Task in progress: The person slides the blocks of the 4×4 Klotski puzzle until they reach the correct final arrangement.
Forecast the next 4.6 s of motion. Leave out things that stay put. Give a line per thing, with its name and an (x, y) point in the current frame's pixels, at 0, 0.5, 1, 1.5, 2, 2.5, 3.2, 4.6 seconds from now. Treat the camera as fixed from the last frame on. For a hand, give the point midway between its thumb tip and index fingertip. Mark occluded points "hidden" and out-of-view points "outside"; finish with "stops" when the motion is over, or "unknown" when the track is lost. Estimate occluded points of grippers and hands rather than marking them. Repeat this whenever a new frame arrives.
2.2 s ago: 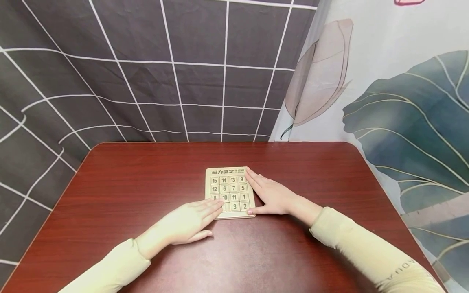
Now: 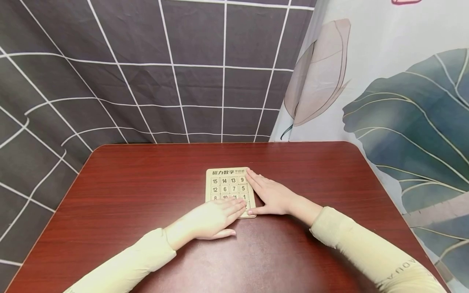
wooden tile number 1: (244, 197) (244, 197) (244, 198) (245, 207) stops
left hand: (243, 222) (233, 222) (243, 211) (244, 220) (244, 206) (243, 204) (243, 196) (234, 191)

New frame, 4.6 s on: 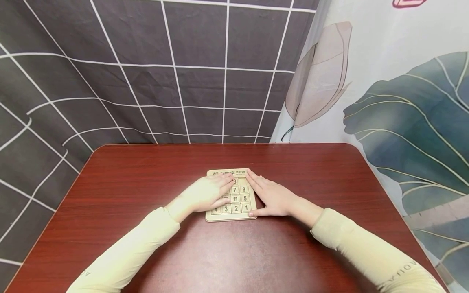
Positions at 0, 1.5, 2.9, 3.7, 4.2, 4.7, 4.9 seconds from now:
left hand: (235, 192) (226, 194) (218, 193) (216, 200) (215, 198) (215, 200) (215, 209)

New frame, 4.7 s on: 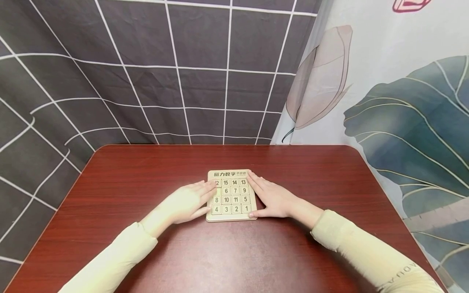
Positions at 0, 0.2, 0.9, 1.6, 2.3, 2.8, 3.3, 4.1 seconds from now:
wooden tile number 4: (217, 210) (217, 210) (217, 210) (216, 209) (217, 200) stops
wooden tile number 3: (226, 209) (226, 209) (226, 209) (226, 209) (226, 209) (225, 210) (217, 210) hidden
left hand: (216, 200) (216, 209) (216, 206) (215, 224) (216, 217) (224, 225) (215, 224) (237, 223)

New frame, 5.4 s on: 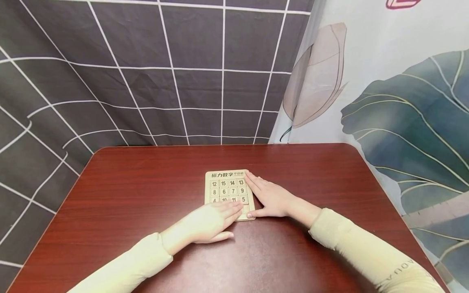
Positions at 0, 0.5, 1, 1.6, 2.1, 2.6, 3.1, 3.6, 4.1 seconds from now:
left hand: (241, 224) (236, 219) (241, 214) (243, 218) (244, 203) (244, 211) (243, 193) (243, 198) (237, 194)

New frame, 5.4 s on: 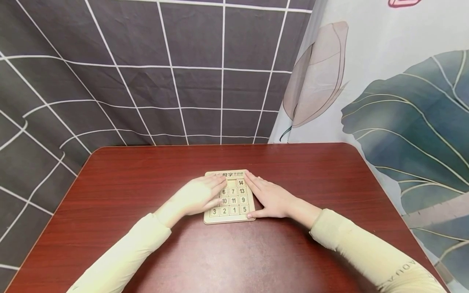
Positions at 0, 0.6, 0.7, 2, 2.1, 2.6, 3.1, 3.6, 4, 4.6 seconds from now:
left hand: (227, 192) (227, 194) (229, 194) (217, 194) (219, 194) (220, 197) (213, 201) (214, 198) (213, 214) (213, 205)

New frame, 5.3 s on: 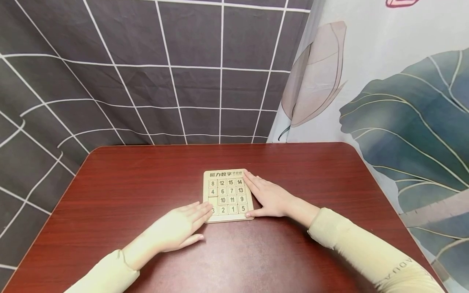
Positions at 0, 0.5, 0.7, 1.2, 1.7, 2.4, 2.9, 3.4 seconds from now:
wooden tile number 3: (213, 211) (213, 201) stops
wooden tile number 2: (223, 210) (223, 210) (223, 210) (220, 210) (212, 211) hidden hidden hidden
wooden tile number 1: (233, 209) (233, 209) (233, 209) (233, 209) (233, 209) (228, 210) (223, 210) hidden
left hand: (211, 225) (212, 216) (214, 218) (218, 225) (213, 225) (229, 225) (223, 225) (243, 223)

